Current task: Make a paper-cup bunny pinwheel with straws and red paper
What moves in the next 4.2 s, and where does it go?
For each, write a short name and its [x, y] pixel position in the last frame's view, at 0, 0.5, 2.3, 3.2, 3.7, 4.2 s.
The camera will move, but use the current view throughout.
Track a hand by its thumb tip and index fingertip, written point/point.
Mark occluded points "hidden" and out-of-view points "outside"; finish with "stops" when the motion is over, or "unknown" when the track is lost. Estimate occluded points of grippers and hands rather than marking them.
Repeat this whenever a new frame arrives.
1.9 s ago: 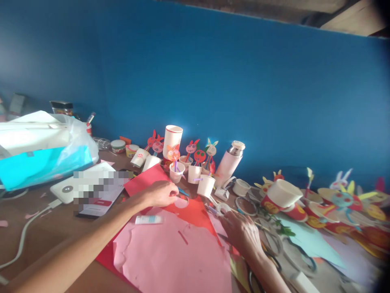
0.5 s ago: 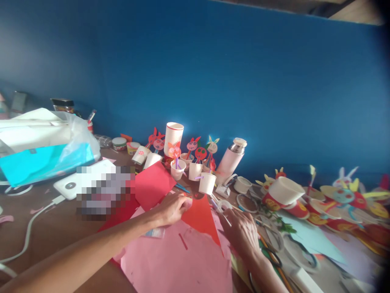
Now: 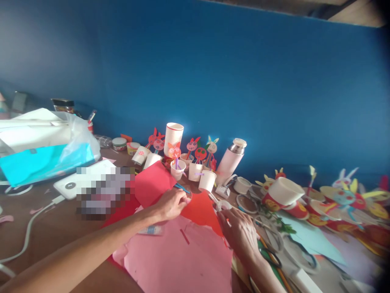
orange-red paper sheet: [201, 213] [199, 214] [196, 243] [184, 199] [183, 180] [183, 178]
yellow paper piece: [239, 270] [239, 270] [239, 270] [239, 270] [218, 259] [200, 252]
left hand: [186, 201]/[185, 206] [185, 203]/[187, 208] [187, 180]/[192, 205] [176, 171]/[178, 169] [172, 164]/[175, 162] [171, 162]/[176, 161]
right hand: [220, 213]/[221, 220] [208, 218]/[215, 232] [229, 208]/[224, 212] [238, 224]/[225, 226] [208, 245]/[205, 238] [194, 260]/[191, 249]

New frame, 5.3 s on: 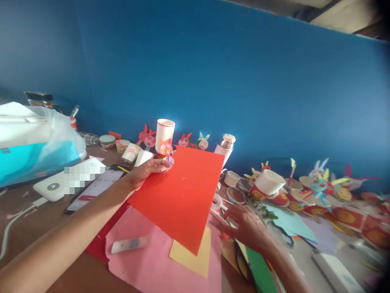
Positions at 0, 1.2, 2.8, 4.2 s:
orange-red paper sheet: [182, 195] [176, 246] [183, 246] [181, 241]
small red bunny-head cutout: hidden [231, 231] [241, 225] hidden
black-handled scissors: [233, 236] [248, 241] stops
left hand: [168, 169]/[170, 167] [175, 211]/[181, 216] [176, 210]/[174, 215] [213, 251]/[208, 255]
right hand: [220, 225]/[224, 223] [246, 225]/[242, 216] [241, 222]/[242, 225] [205, 222]/[210, 230]

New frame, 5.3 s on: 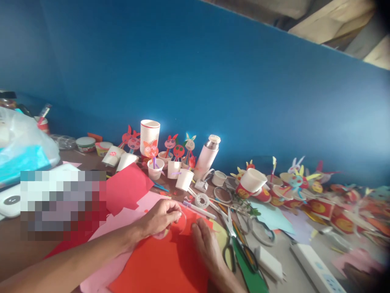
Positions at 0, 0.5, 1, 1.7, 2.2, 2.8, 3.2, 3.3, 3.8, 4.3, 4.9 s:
small red bunny-head cutout: [181, 223] [176, 217] [175, 219] [166, 176] [176, 193] [184, 209] [181, 218] [167, 245] [171, 251] [167, 249] [166, 250]
white glue stick: [108, 248] [108, 248] [108, 248] [108, 248] [108, 248] [108, 248] [108, 248] [108, 248] [108, 248] [113, 245] [119, 242]
left hand: [182, 212]/[178, 217] [169, 200]/[171, 207] [176, 210]/[175, 214] [161, 170]/[159, 174] [170, 187]/[170, 188] [174, 200]/[176, 202] [174, 191]/[177, 192] [173, 186]/[175, 189] [177, 200]/[175, 209] [145, 216]/[149, 227] [127, 242]/[125, 243]
right hand: [193, 224]/[194, 235] [194, 221]/[198, 235] [188, 224]/[185, 230] [190, 225]/[190, 238] [184, 234]/[183, 246] [195, 210]/[191, 210] [182, 220]/[182, 230] [181, 236]/[181, 240] [175, 247]/[179, 246] [176, 242]/[179, 247] [133, 247]/[133, 232]

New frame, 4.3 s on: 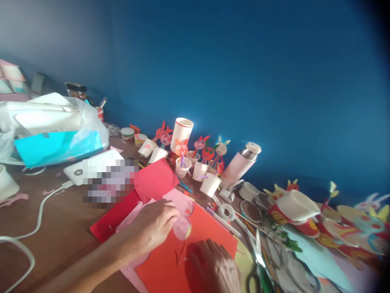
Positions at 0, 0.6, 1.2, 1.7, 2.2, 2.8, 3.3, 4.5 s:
small round pink cutout: hidden hidden [206, 224] [204, 236] [199, 242] [193, 248] [190, 251] hidden
white glue stick: [145, 233] [149, 232] [150, 200] [174, 188] [173, 191] stops
left hand: [173, 216]/[175, 227] [154, 234]/[152, 234] [155, 201]/[155, 203] [178, 190]/[176, 190] [177, 195]/[177, 189] [182, 238]/[191, 241] [182, 239]/[187, 246] [192, 255]/[194, 256]
right hand: [197, 249]/[199, 254] [158, 240]/[160, 227] [206, 227]/[204, 223] [203, 237]/[203, 236] [200, 245]/[197, 242] [195, 251]/[193, 247] [195, 254]/[189, 251] [194, 257]/[191, 252]

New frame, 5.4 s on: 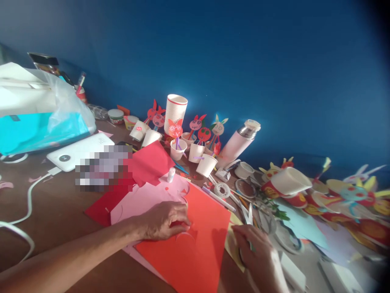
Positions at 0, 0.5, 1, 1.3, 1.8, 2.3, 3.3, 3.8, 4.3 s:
white pen with purple cap: [218, 199] [215, 197] [234, 192] [247, 207] [226, 197] [212, 201] [201, 212] [209, 217] [209, 217]
purple pen cap: [207, 190] [206, 191] [230, 181] [257, 193] [225, 192] [211, 197] [192, 206] stops
left hand: [188, 229]/[190, 228] [187, 230]/[189, 228] [187, 229]/[188, 228] [186, 228]/[188, 229] [186, 228]/[188, 228] [185, 228]/[188, 229] [188, 229]/[188, 227] [194, 235]/[186, 226] unknown
right hand: [236, 233]/[232, 231] [228, 204]/[226, 203] [237, 208]/[233, 203] [245, 215]/[240, 210] [227, 204]/[220, 203] [213, 205]/[206, 209] [206, 203]/[204, 199] [205, 167]/[215, 165] [205, 174]/[221, 162]

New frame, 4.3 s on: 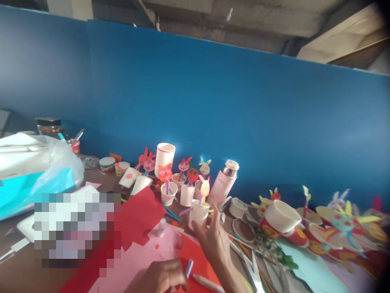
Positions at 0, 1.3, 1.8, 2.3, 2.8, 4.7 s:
paper cup with straws and bunny head: [199, 215] [195, 223] [192, 224] [184, 224] [188, 235] [193, 242]
right hand: [199, 221]/[212, 204] [190, 230]/[211, 209] [188, 229]/[206, 208] [202, 231]/[197, 230] [206, 231]/[201, 220] unknown

